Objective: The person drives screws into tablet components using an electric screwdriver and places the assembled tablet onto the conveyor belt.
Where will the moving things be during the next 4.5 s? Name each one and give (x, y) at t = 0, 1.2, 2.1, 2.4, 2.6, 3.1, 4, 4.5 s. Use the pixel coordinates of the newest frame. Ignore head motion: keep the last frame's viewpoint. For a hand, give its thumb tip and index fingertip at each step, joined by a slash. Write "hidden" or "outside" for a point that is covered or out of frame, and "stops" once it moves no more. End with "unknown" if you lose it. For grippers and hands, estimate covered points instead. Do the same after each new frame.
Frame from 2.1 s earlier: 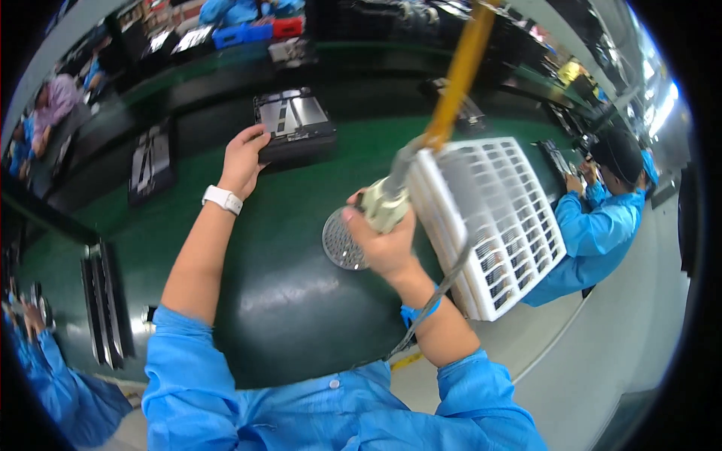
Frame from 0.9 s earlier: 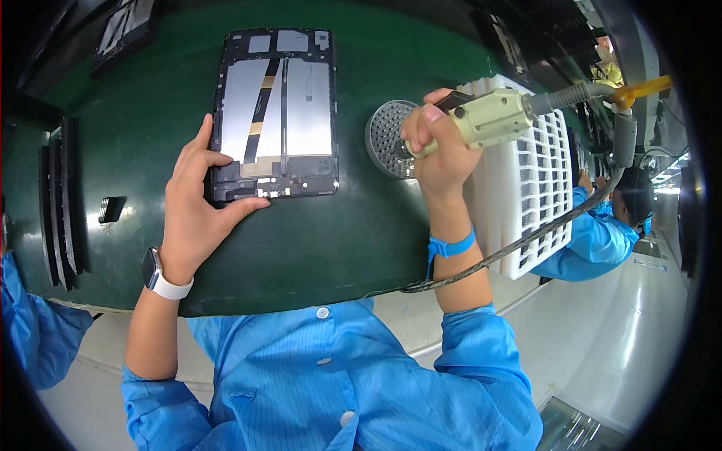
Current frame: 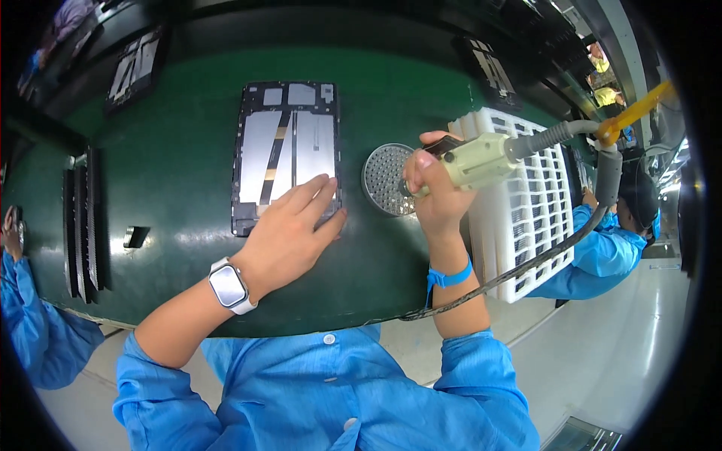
pale green electric screwdriver: (476, 161) (442, 167) (430, 169) (435, 170) (440, 171) (449, 174) (471, 171) (445, 167)
open black tablet assembly: (287, 156) (280, 184) (286, 195) (286, 195) (286, 195) (286, 195) (273, 200) (272, 201)
small black speaker module: (135, 237) (135, 237) (130, 237) (128, 236) (123, 233) (134, 187) (294, 116) (296, 116)
left hand: (332, 242)/(338, 212) (323, 133)/(316, 92) (136, 236)/(128, 229) (137, 234)/(128, 227) (131, 233)/(121, 224) (131, 190)/(128, 170) (313, 122)/(310, 111) (304, 123)/(301, 112)
right hand: (418, 157)/(427, 138) (393, 167)/(410, 145) (390, 169)/(400, 150) unknown

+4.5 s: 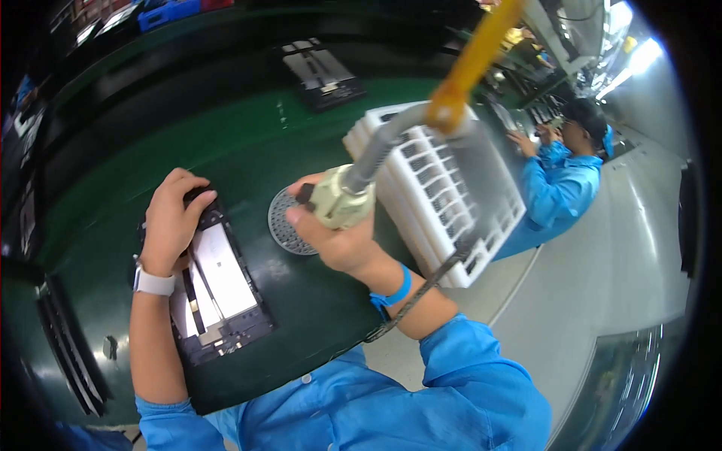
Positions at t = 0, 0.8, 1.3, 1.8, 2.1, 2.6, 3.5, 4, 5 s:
pale green electric screwdriver: (341, 196) (336, 191) (341, 171) (274, 201) (291, 186) (285, 175) (290, 180) (387, 171) (394, 159)
open black tablet assembly: (209, 276) (210, 276) (237, 336) (249, 335) (250, 333) (250, 334) (243, 339) stops
small black speaker module: (197, 194) (197, 187) (212, 267) hidden hidden hidden (208, 261) (216, 257) (228, 263)
left hand: (209, 195)/(204, 185) (211, 184)/(206, 183) (235, 253)/(233, 248) (246, 248)/(242, 248) (242, 247)/(242, 245) (241, 246)/(243, 242) (237, 251)/(238, 246) (237, 252)/(236, 248) (240, 277)/(231, 255)
right hand: (290, 213)/(297, 196) (291, 210)/(300, 192) (285, 196)/(287, 171) (219, 238)/(216, 213) (242, 203)/(234, 189) (232, 199)/(225, 186) (231, 212)/(229, 183) (348, 173)/(341, 145) (358, 158)/(349, 137)

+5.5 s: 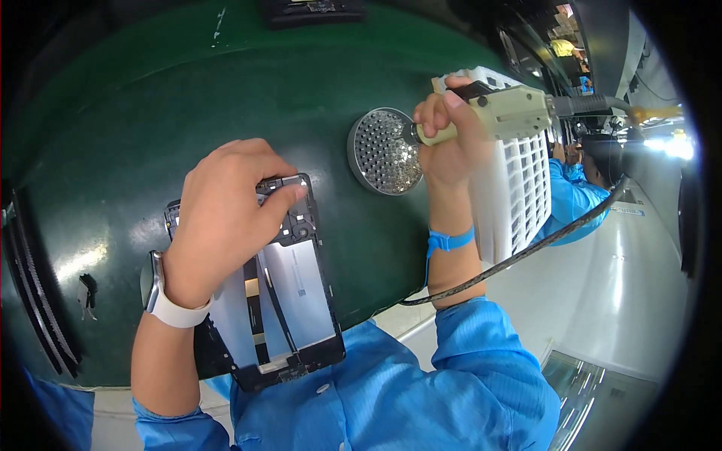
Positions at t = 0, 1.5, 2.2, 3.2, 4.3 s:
pale green electric screwdriver: (504, 115) (486, 164) (388, 187) (484, 145) (521, 163)
open black tablet assembly: (265, 282) (269, 281) (265, 288) (269, 303) (263, 323)
left hand: (289, 190)/(284, 174) (293, 180)/(291, 175) (279, 185)/(282, 176) (266, 214)/(243, 208) (288, 314)/(268, 271)
right hand: (451, 96)/(449, 82) (380, 163)/(372, 116) (285, 200)/(286, 174) (384, 143)/(376, 99) (474, 144)/(470, 102)

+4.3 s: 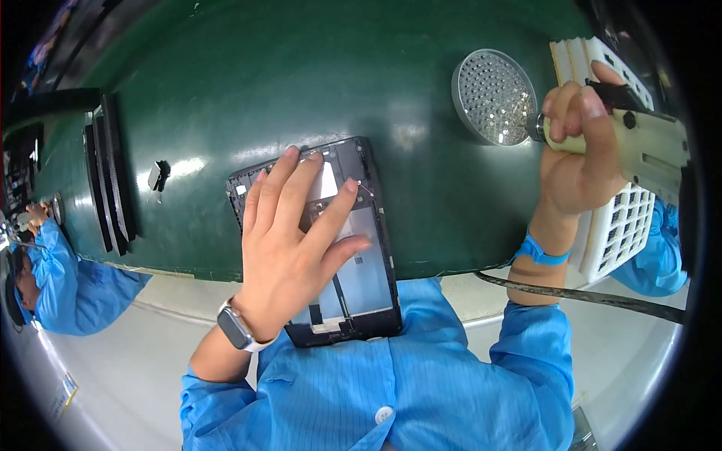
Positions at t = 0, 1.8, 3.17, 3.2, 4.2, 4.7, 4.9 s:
pale green electric screwdriver: (637, 143) (560, 91) (592, 141) (592, 141) (601, 133) (598, 143) (599, 142)
open black tablet assembly: (325, 242) (78, 20) stops
open black tablet assembly: hidden outside (329, 89) (329, 89) (332, 97) stops
small black speaker module: (159, 175) (159, 175) (166, 165) (166, 164) outside outside outside
left hand: (357, 245)/(349, 190) outside (162, 181)/(159, 163) (162, 179)/(159, 162) outside outside outside
right hand: (591, 101)/(589, 59) (528, 86)/(557, 50) (524, 105)/(548, 81) (524, 106)/(548, 81) (530, 99)/(565, 81) (529, 108)/(558, 86) (534, 103)/(556, 83)

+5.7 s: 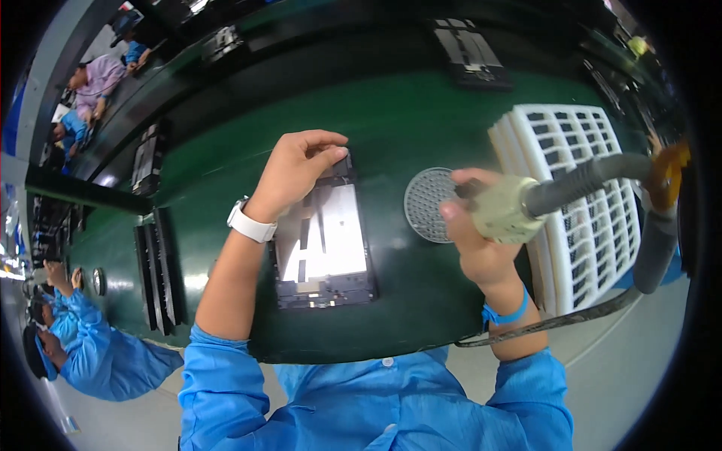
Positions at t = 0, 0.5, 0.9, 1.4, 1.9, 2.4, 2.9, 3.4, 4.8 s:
pale green electric screwdriver: (504, 210) (509, 208) (521, 182) (498, 161) (494, 162) (414, 159) (401, 163) (405, 165) (512, 137)
open black tablet assembly: (322, 231) (324, 236) (330, 251) (337, 308) (336, 309) (338, 308) (339, 309) (339, 307) (338, 330)
small black speaker module: (329, 152) (345, 150) (332, 174) (322, 240) (308, 235) hidden hidden hidden hidden
left hand: (341, 151)/(344, 146) (350, 151)/(348, 146) (350, 162)/(345, 159) (354, 232)/(353, 216) (352, 229)/(346, 216) (352, 222)/(351, 216) (353, 222)/(352, 218) (353, 224)/(358, 218) (351, 263)/(354, 253)
right hand: (444, 205)/(460, 179) (448, 211)/(463, 183) (456, 187)/(478, 161) (442, 166)/(448, 152) (438, 168)/(444, 154) (352, 174)/(353, 154) (350, 180)/(348, 164) (347, 190)/(346, 169) (467, 136)/(468, 126)

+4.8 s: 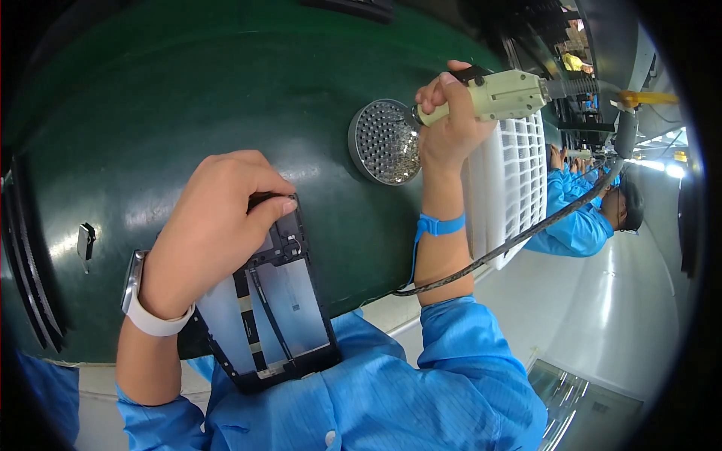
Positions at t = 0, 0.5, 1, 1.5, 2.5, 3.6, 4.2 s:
pale green electric screwdriver: (499, 96) (501, 96) (538, 118) (440, 185) (515, 151) (488, 161) (478, 158)
open black tablet assembly: (265, 295) (262, 297) (242, 294) (238, 301) (242, 311) (86, 66) (72, 24)
open black tablet assembly: (352, 6) (352, 6) (352, 6) (352, 6) (352, 6) (352, 6) outside
left hand: (281, 205)/(283, 191) (273, 206)/(273, 194) (278, 169)/(277, 156) (277, 171)/(278, 160) (278, 231)/(282, 199) (135, 115)/(138, 74) (226, 16)/outside
right hand: (448, 76)/(451, 67) (448, 76)/(451, 70) (489, 86)/(488, 62) (310, 187)/(312, 131) (414, 131)/(416, 96) (424, 147)/(440, 123) (419, 146)/(444, 123)

